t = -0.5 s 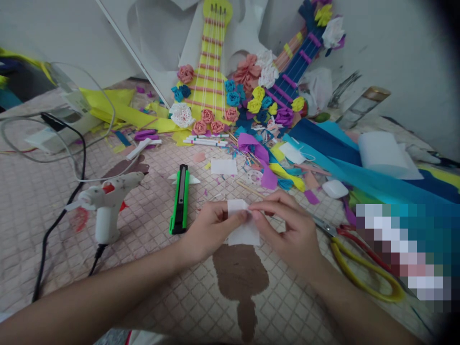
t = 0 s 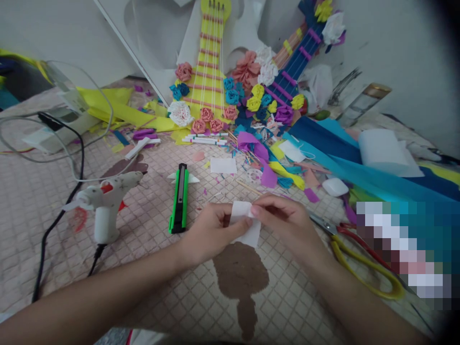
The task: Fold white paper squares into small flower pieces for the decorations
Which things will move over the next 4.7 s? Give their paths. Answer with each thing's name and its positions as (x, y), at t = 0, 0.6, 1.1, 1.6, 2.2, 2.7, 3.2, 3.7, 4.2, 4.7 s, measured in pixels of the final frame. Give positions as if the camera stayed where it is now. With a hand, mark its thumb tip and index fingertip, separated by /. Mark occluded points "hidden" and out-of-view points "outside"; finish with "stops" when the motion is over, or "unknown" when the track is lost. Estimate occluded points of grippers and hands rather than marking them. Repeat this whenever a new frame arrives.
small white paper square: (245, 223) (245, 224) (244, 225) (241, 222) (238, 217) (234, 215) (247, 238) (239, 219) (242, 218) (248, 227)
left hand: (254, 221)/(253, 229) (254, 218)/(245, 235) (254, 219)/(244, 238) (251, 215)/(240, 235) (246, 211)/(236, 230) (244, 202)/(256, 200) (257, 235)/(268, 252) (248, 214)/(243, 228) (248, 213)/(246, 218) (247, 213)/(250, 212)
right hand: (252, 210)/(250, 210) (251, 209)/(249, 210) (252, 208)/(250, 212) (251, 210)/(248, 212) (251, 209)/(249, 212) (257, 201)/(255, 194) (261, 198)/(255, 199) (250, 210)/(245, 208) (251, 209)/(248, 211) (252, 210)/(248, 212)

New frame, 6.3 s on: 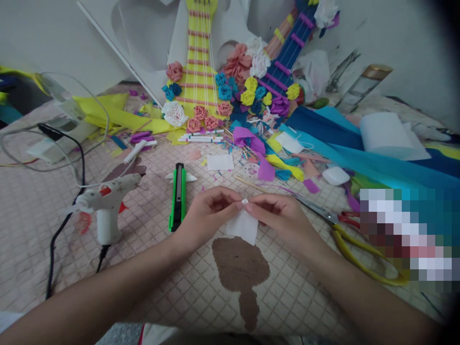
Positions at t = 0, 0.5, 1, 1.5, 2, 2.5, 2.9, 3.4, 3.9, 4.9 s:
left hand: (245, 205)/(243, 205) (245, 206)/(242, 206) (245, 207)/(244, 206) (244, 207)/(243, 205) (245, 207)/(242, 206) (244, 207)/(244, 211) (244, 206)/(244, 212) (243, 206)/(244, 212) (244, 206)/(243, 214) (245, 208)/(243, 216)
right hand: (246, 207)/(243, 209) (245, 209)/(243, 211) (244, 210)/(243, 213) (244, 210)/(242, 213) (243, 212)/(241, 216) (242, 216)/(243, 222) (243, 216)/(244, 223) (243, 216)/(244, 223) (244, 211)/(245, 218) (246, 210)/(248, 216)

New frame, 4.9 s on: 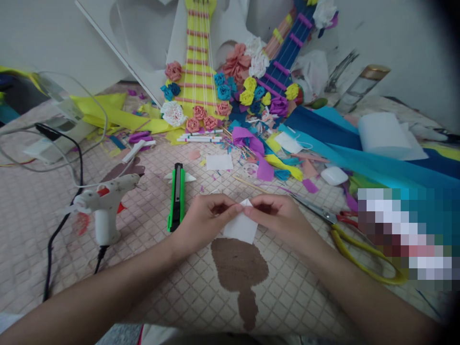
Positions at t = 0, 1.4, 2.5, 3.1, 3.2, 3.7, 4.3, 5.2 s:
small white paper square: (241, 222) (240, 216) (240, 218) (240, 216) (239, 216) (234, 214) (239, 217) (240, 217)
right hand: (244, 210)/(246, 216) (250, 200)/(246, 198) (248, 204)/(247, 207) (250, 204)/(251, 203) (250, 205)/(251, 204) (251, 211)/(243, 209) (245, 208)/(243, 205) (246, 205)/(244, 205)

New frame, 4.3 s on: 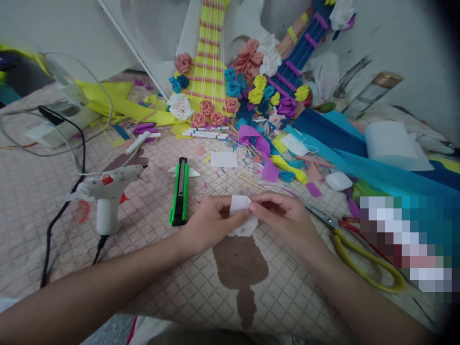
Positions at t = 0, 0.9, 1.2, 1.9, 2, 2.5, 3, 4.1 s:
left hand: (253, 213)/(252, 221) (251, 213)/(251, 220) (250, 214)/(250, 221) (249, 210)/(247, 218) (249, 209)/(248, 215) (246, 208)/(245, 214) (245, 205)/(244, 207) (236, 188)/(241, 200)

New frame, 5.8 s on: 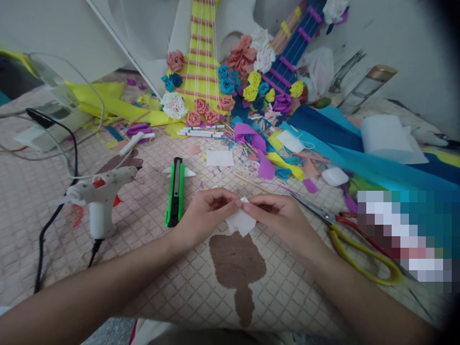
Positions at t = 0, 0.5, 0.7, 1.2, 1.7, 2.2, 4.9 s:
small white paper square: (241, 218) (241, 218) (241, 218) (241, 219) (243, 219) (245, 217) (252, 203)
right hand: (245, 206)/(241, 210) (243, 207)/(241, 211) (243, 209)/(241, 212) (243, 210)/(242, 216) (242, 209)/(244, 214) (246, 206)/(245, 209) (261, 195)/(260, 193)

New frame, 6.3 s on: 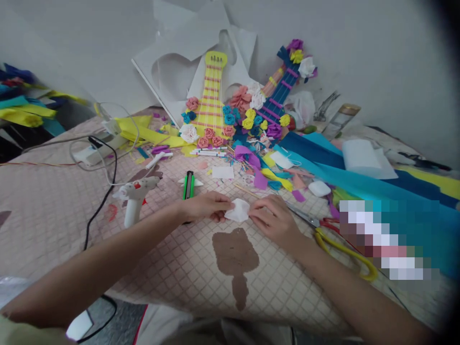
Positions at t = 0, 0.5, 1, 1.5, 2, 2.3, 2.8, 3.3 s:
left hand: (239, 206)/(231, 216) (225, 225)/(228, 227) (229, 227)/(234, 227) (237, 231)/(234, 226) (233, 225)/(233, 227) (233, 224)/(233, 226) (232, 223)/(232, 226) (233, 221)/(230, 225)
right hand: (253, 214)/(250, 216) (250, 219)/(248, 224) (249, 223)/(247, 226) stops

